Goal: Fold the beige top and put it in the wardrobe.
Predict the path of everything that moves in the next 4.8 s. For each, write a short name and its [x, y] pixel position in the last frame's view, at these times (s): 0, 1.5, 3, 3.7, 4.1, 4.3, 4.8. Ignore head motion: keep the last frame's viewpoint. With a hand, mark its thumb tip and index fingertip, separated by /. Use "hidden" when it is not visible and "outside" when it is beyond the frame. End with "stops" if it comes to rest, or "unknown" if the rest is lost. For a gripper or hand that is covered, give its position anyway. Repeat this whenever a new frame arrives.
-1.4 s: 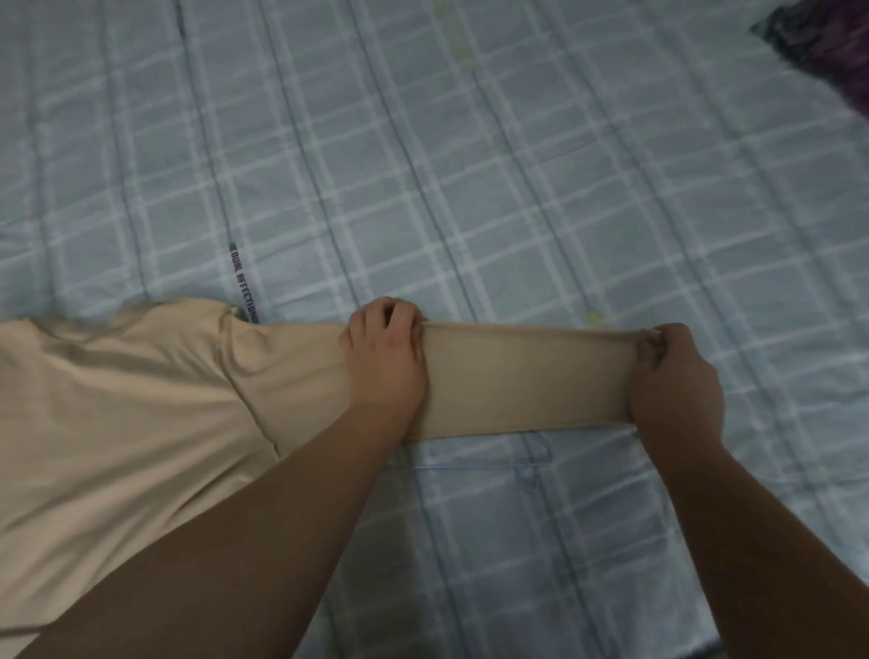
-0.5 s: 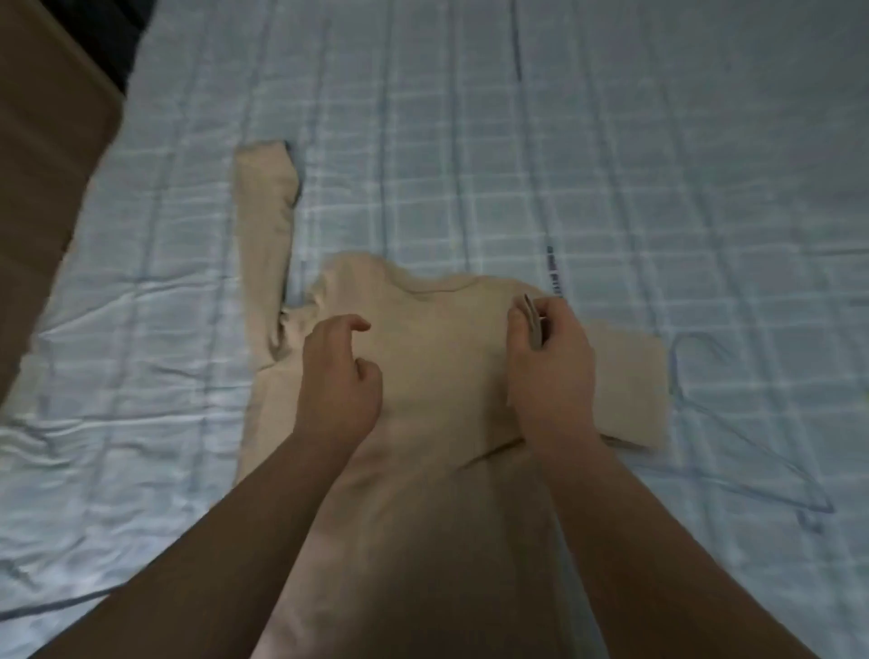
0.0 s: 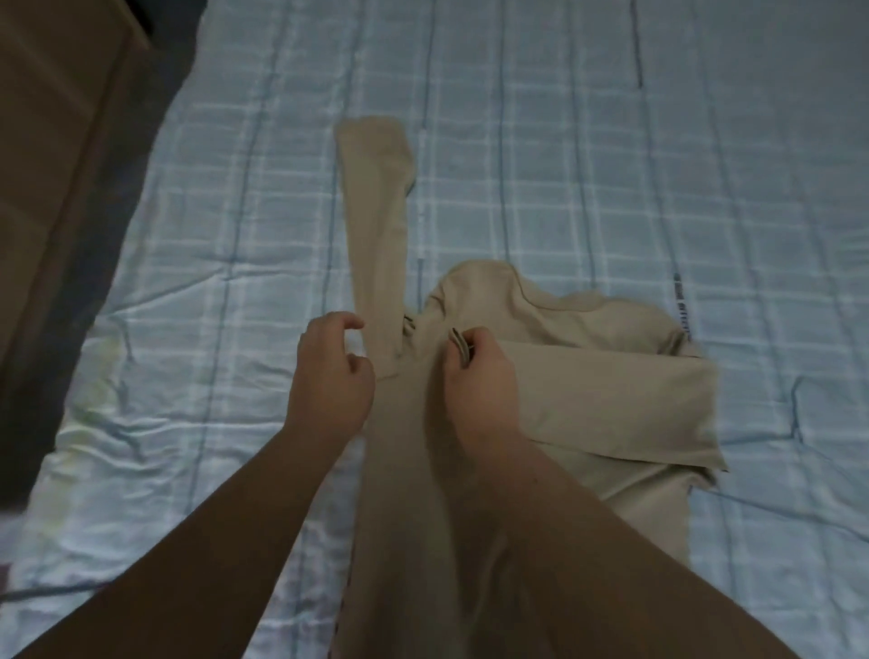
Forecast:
beige long-sleeved top: [523, 476] [482, 392] [405, 393] [540, 458] [556, 477] [552, 469] [575, 538]
left hand: [348, 359]/[357, 320] [187, 267]/[190, 249] outside/[15, 365] [435, 320]/[438, 266] [669, 396]/[674, 347] [685, 421]/[669, 381] [577, 522]/[572, 458]
right hand: [451, 342]/[454, 350] [288, 334]/[297, 307] [191, 389]/[199, 339] [469, 392]/[486, 336] [678, 419]/[682, 375] [706, 445]/[699, 393] [657, 562]/[651, 493]

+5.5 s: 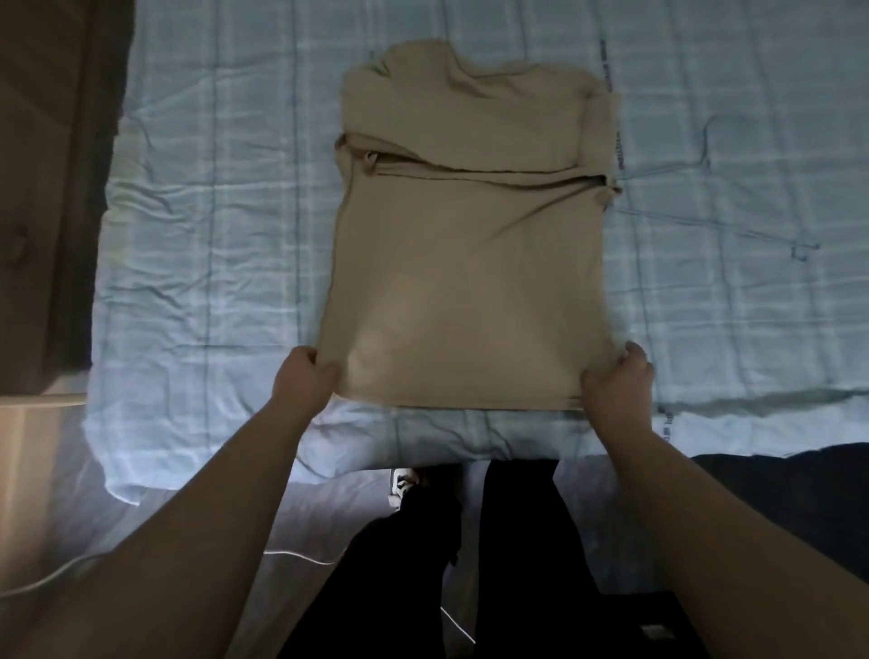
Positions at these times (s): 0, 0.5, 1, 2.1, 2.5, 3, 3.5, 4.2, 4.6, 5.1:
beige long-sleeved top: [472, 238] [472, 268] [471, 268] [481, 167] [476, 192] [472, 183] [470, 187] [468, 186] [465, 192] [458, 195]
left hand: [337, 363]/[327, 368] [280, 389]/[287, 406] [227, 357]/[231, 355] [389, 104]/[396, 85] [412, 154]/[403, 126] [404, 211]/[395, 179] [403, 218]/[392, 189] [424, 237]/[416, 215] [459, 252]/[465, 266] [472, 251]/[470, 257]
right hand: [594, 376]/[625, 351] [672, 424]/[654, 415] [747, 385]/[727, 396] [571, 103]/[568, 90] [545, 164]/[557, 139] [528, 221]/[533, 182] [536, 238]/[548, 197] [472, 132]/[473, 96] [468, 127]/[476, 107] [477, 124]/[481, 125]

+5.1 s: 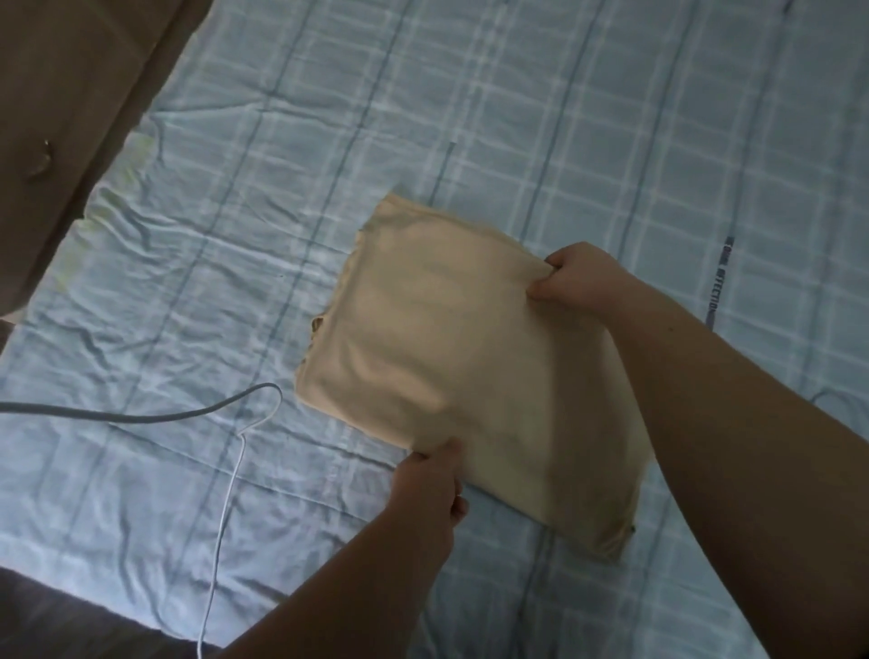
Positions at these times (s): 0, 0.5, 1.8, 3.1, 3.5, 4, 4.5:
beige long-sleeved top: [475, 367] [502, 363] [477, 365] [485, 360] [476, 357] [401, 319] [395, 328]
left hand: [462, 443]/[457, 451] [419, 380]/[407, 404] [394, 236]/[398, 213] [510, 383]/[519, 333] [464, 368]/[468, 318] [327, 323]/[345, 260] [416, 299]/[445, 271]
right hand: [533, 292]/[539, 293] [642, 261]/[665, 231] [596, 298]/[606, 266] [564, 383]/[597, 381] [549, 361]/[568, 315] [368, 316]/[426, 264] [340, 357]/[350, 319]

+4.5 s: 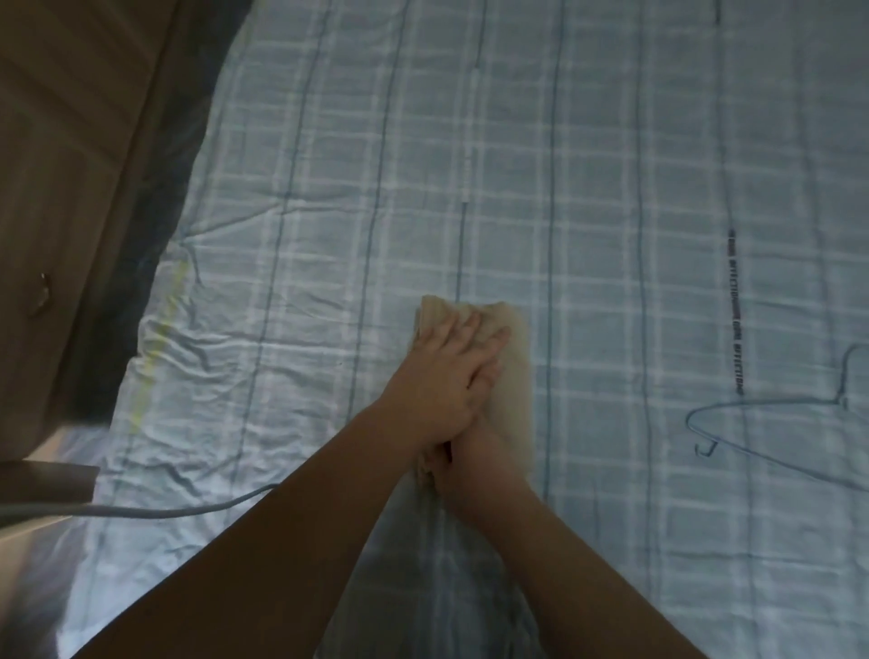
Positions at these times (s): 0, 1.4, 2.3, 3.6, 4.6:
left hand: [494, 362]/[503, 326] [497, 314]/[479, 284] unknown
right hand: [432, 431]/[426, 391] [490, 436]/[528, 430] unknown

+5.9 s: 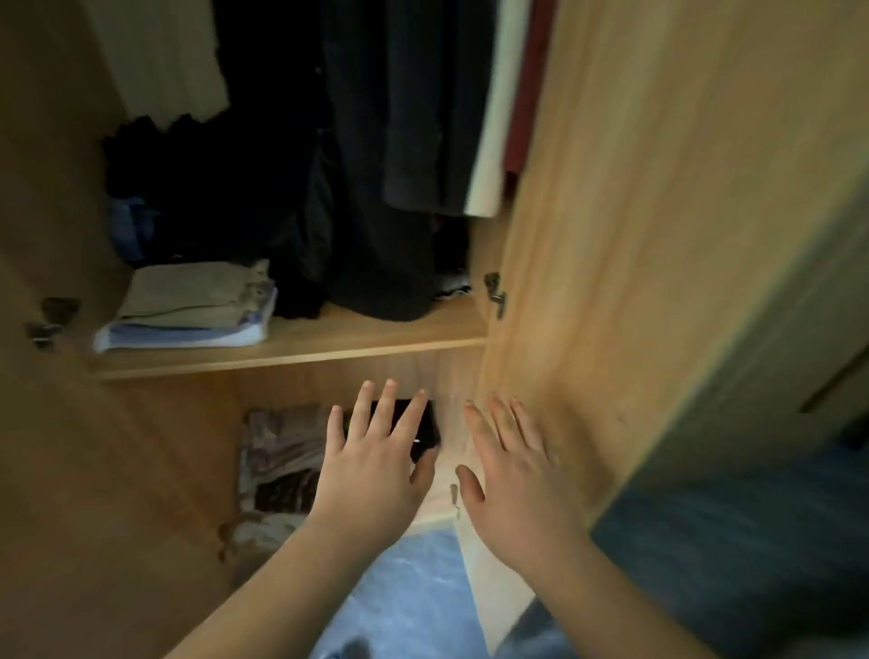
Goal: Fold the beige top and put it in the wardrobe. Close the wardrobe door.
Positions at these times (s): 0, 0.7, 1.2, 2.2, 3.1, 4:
right wooden wardrobe door: [665, 245] [643, 286] [431, 219] [347, 236] stops
left wooden wardrobe door: [61, 503] [61, 503] [61, 503] [61, 503] outside [111, 151]
left hand: [433, 446]/[419, 395] [481, 462]/[465, 396] [211, 427]/[185, 367] [162, 383]/[142, 338] outside [275, 312]/[261, 247]
right hand: [457, 462]/[467, 400] [592, 467]/[626, 426] [305, 402]/[326, 322] [210, 397]/[199, 347] outside [345, 346]/[347, 308]

